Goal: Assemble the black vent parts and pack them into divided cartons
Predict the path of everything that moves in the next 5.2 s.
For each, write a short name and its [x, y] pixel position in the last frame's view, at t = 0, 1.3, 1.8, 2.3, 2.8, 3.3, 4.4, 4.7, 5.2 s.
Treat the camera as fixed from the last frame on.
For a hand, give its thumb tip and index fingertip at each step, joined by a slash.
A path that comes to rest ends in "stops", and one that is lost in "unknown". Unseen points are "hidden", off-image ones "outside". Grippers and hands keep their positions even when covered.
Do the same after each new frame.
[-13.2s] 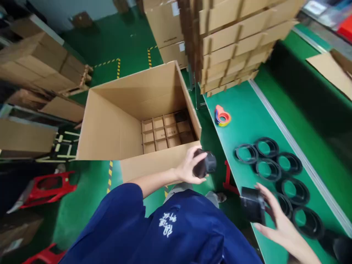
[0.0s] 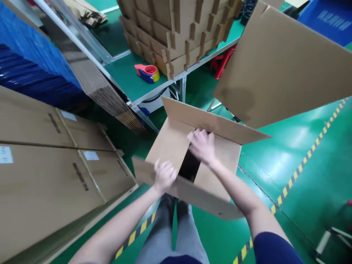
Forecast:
brown cardboard carton: [191, 163] [180, 156] [177, 155] [180, 154] [182, 152] [182, 152] [191, 145] [203, 144] [199, 146]
red and blue tape dispenser: [147, 73] [147, 73] [141, 79] [163, 138] [162, 139] [169, 142] [183, 149] [223, 161] [243, 174]
left hand: [174, 174]/[178, 173] [186, 150]/[182, 140] [186, 148]/[183, 138] unknown
right hand: [196, 145]/[196, 136] [157, 105]/[160, 95] [142, 87]/[151, 87] [161, 142]/[169, 142] [162, 143]/[169, 143] [166, 144]/[174, 146] [184, 153]/[186, 153] [223, 166]/[223, 166] [241, 178]/[243, 181]

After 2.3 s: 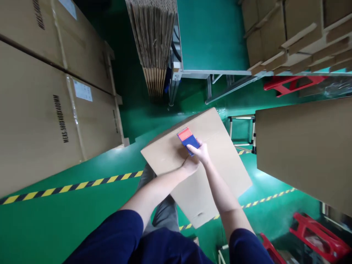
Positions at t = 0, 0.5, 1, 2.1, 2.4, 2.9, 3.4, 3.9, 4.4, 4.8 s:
brown cardboard carton: [195, 166] [200, 168] [200, 168] [213, 166] [225, 173] [214, 164] [231, 178] [236, 182] [246, 191] [256, 200]
red and blue tape dispenser: [189, 141] [189, 142] [195, 151] [203, 166] [231, 199] [237, 217] [234, 210] [237, 225] [237, 226] [251, 233]
right hand: [186, 145]/[190, 146] [187, 148]/[191, 148] [190, 151]/[194, 154] [202, 172]/[201, 169] [229, 205]/[225, 199] [234, 220]/[231, 219] [229, 207]/[230, 209] [233, 225]/[233, 223] [234, 225]/[229, 224] [249, 236]/[240, 229]

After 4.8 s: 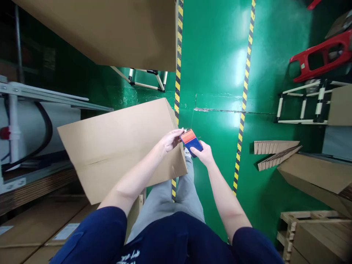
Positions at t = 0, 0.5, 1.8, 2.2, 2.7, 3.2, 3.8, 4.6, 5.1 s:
brown cardboard carton: [125, 150] [125, 150] hidden [139, 147] [147, 157] [147, 157] [147, 157] [131, 169] [116, 190]
red and blue tape dispenser: [191, 142] [183, 157] [195, 194] [201, 189] [177, 204] [127, 248] [115, 240] [138, 239] [119, 255]
left hand: [184, 129]/[186, 133] [165, 89]/[163, 92] unknown
right hand: [191, 148]/[193, 148] [178, 157]/[182, 160] [192, 196]/[196, 199] [199, 193]/[200, 194] [175, 217]/[180, 213] [123, 256]/[131, 252] [112, 244]/[120, 244] [135, 245]/[141, 240] [113, 243]/[126, 241]

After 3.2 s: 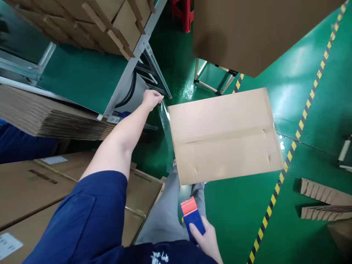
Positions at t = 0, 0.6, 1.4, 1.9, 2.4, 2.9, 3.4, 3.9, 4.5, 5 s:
brown cardboard carton: [225, 137] [225, 137] [222, 136] [215, 146] [184, 149] [184, 149] [202, 163] [199, 163] [203, 159] [192, 159]
red and blue tape dispenser: [193, 217] [180, 202] [186, 218] [181, 222] [100, 93] [94, 86] stops
left hand: [163, 95]/[162, 97] [172, 107]/[170, 103] [177, 109]/[169, 112] [172, 113]/[170, 108] [154, 176]/[155, 177] [169, 189]/[171, 190] [188, 187]/[187, 185] [185, 184]/[182, 187] unknown
right hand: [190, 223]/[191, 225] [177, 206]/[179, 211] [184, 222]/[186, 222] [177, 205]/[184, 212] [91, 107]/[98, 99] [145, 95]/[156, 101] [163, 104]/[173, 113] [165, 104]/[176, 116] [170, 121]/[172, 120] [180, 173]/[181, 159]

